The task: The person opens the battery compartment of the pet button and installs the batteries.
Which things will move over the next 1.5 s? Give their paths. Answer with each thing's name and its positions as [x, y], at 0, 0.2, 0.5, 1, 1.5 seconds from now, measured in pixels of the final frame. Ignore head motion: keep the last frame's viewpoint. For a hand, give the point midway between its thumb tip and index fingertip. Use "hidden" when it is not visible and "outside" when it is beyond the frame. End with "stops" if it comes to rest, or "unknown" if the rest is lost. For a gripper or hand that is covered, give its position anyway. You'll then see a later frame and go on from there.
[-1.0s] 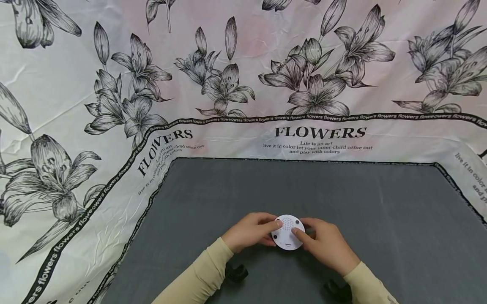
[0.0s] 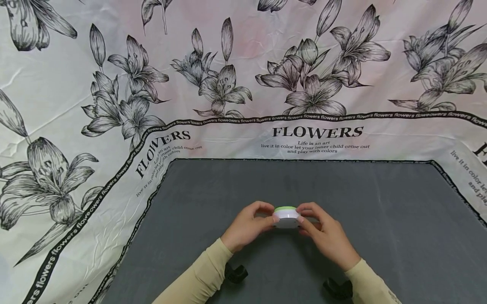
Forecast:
green and white pet button: [286, 217] [285, 216] [286, 218] [286, 221] [283, 227]
left hand: [281, 213] [281, 212] [282, 214] [281, 218] [281, 224]
right hand: [299, 213] [298, 216] [298, 215] [295, 220] [292, 225]

